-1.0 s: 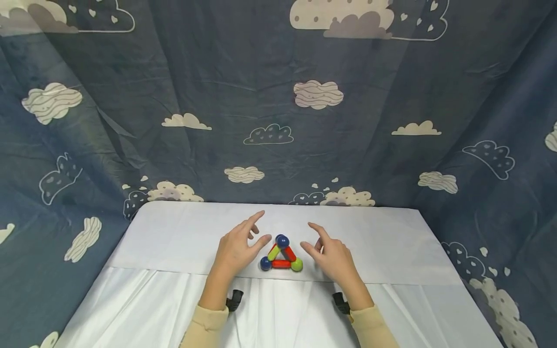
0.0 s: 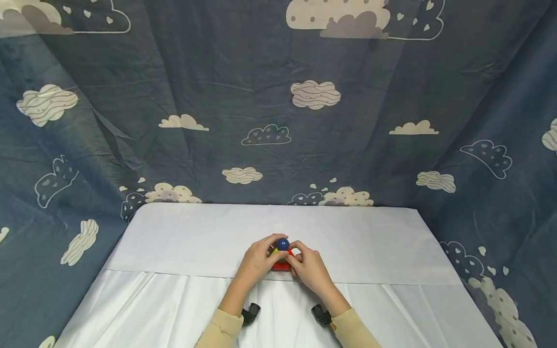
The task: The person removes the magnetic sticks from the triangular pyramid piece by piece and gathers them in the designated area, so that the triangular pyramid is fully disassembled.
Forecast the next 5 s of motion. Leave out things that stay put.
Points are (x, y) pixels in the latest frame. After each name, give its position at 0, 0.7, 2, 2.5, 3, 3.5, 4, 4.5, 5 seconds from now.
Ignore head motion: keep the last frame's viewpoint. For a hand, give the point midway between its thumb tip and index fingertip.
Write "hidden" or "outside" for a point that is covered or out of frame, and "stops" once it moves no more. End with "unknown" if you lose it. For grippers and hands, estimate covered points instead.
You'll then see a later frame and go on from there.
magnetic stick-and-ball pyramid: (282, 262) (280, 260) (287, 265) (292, 267) (300, 270) stops
dark blue magnetic ball: (283, 245) (255, 237) (254, 248) (257, 249) (266, 254) (265, 258) (265, 259) (263, 260) (261, 262)
yellow-green magnetic stick: (275, 252) (260, 253) (262, 260) (266, 262) (276, 266) stops
light blue magnetic stick: hidden (267, 240) (268, 248) (272, 249) (280, 254) (282, 253) (282, 254) (283, 252) (283, 248)
dark blue magnetic ball: hidden (277, 241) (283, 246) (286, 247) (294, 251) (296, 249) (292, 251) (294, 249) (294, 245)
red magnetic stick: hidden (272, 254) (276, 259) (281, 260) (291, 265) (291, 268) (290, 269) (292, 267) (293, 264)
left hand: (295, 242) (267, 234) (264, 244) (268, 247) (277, 252) (284, 261) stops
right hand: (293, 251) (309, 256) (327, 277) (326, 265) (307, 249) (292, 249) (288, 253) (290, 250) (290, 246)

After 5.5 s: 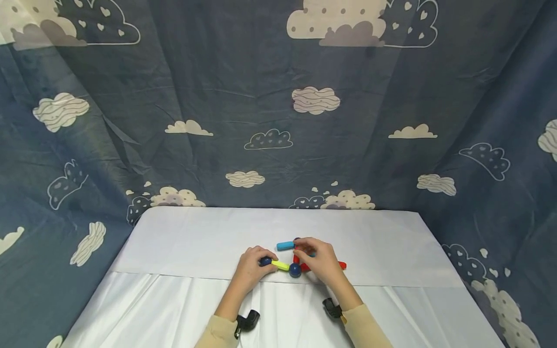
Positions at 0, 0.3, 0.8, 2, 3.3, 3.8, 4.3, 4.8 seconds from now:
magnetic stick-and-ball pyramid: (303, 266) (311, 255) stops
dark blue magnetic ball: (265, 261) (266, 260) (265, 258) (262, 257) (204, 227) (204, 233) stops
left hand: (286, 262) (286, 260) (280, 257) (275, 255) (213, 225) (213, 231) (211, 230) (232, 222)
right hand: (301, 246) (297, 258) (292, 263) stops

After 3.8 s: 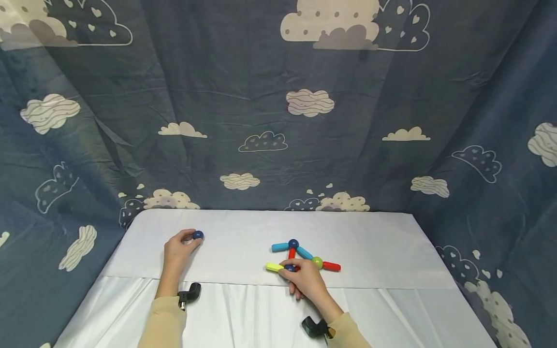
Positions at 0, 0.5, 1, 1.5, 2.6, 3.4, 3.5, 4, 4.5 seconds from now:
yellow-green magnetic stick: (274, 268) (274, 267) (274, 267) (275, 267) (273, 267) (259, 229) (256, 221) (254, 222) (253, 224)
left hand: (207, 233) (206, 232) (227, 224) (276, 253) (282, 267) (267, 229) (264, 221) (259, 220) (258, 223)

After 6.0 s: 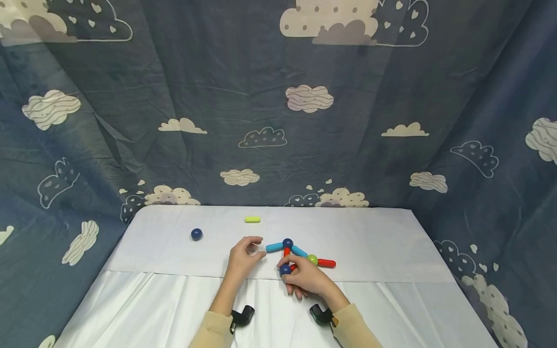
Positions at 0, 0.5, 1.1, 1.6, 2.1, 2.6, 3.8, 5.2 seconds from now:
magnetic stick-and-ball pyramid: (303, 256) (300, 262) (298, 271) (297, 276) stops
light blue magnetic stick: (274, 247) (269, 252) (270, 252) (271, 254) (271, 255) (268, 248) (253, 223) (253, 225)
dark blue magnetic ball: (287, 244) (283, 250) (284, 250) (285, 252) stops
red magnetic stick: (286, 254) (284, 262) (285, 265) (286, 268) stops
left hand: (273, 245) (276, 251) (276, 249) (277, 251) (277, 252) (274, 246) (257, 221) (279, 248)
right hand: (288, 272) (288, 282) (299, 244) (293, 250) (293, 251) (293, 252) (293, 253) (299, 259)

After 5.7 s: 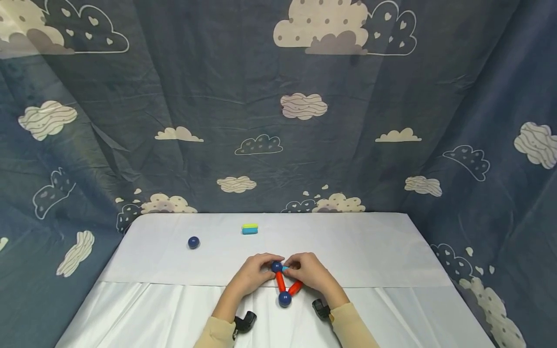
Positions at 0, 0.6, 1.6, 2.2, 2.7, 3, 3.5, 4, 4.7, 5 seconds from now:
magnetic stick-and-ball pyramid: (295, 287) (297, 286) (304, 279) (296, 251) stops
dark blue magnetic ball: (277, 267) (273, 268) (271, 274) (262, 264) (263, 263) (263, 262) (253, 248) (219, 238) (208, 243) (208, 243)
red magnetic stick: (280, 282) (280, 281) (285, 282) (277, 267) stops
left hand: (288, 264) (285, 267) (288, 275) (281, 264) (277, 261) (274, 259) (263, 245) (228, 236) (217, 242) (216, 243)
right hand: (291, 270) (294, 265) (301, 252) (293, 262) (290, 268) stops

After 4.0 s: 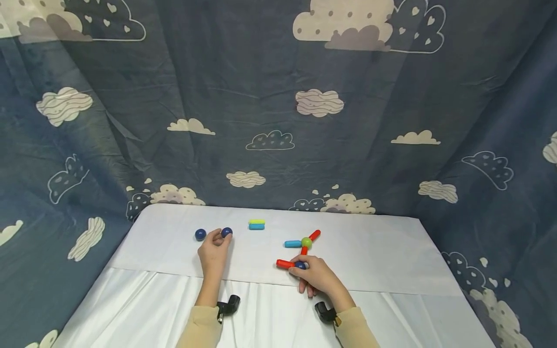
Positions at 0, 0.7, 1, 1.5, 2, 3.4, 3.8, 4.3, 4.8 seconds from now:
dark blue magnetic ball: (226, 233) (215, 237) stops
red magnetic stick: (285, 264) (285, 264) (285, 264) (285, 265) hidden (284, 264) (284, 264) (279, 254) (261, 226)
left hand: (235, 231) (224, 237) (223, 237) (221, 238) (224, 238) (289, 260) (290, 263) (284, 251) (265, 226)

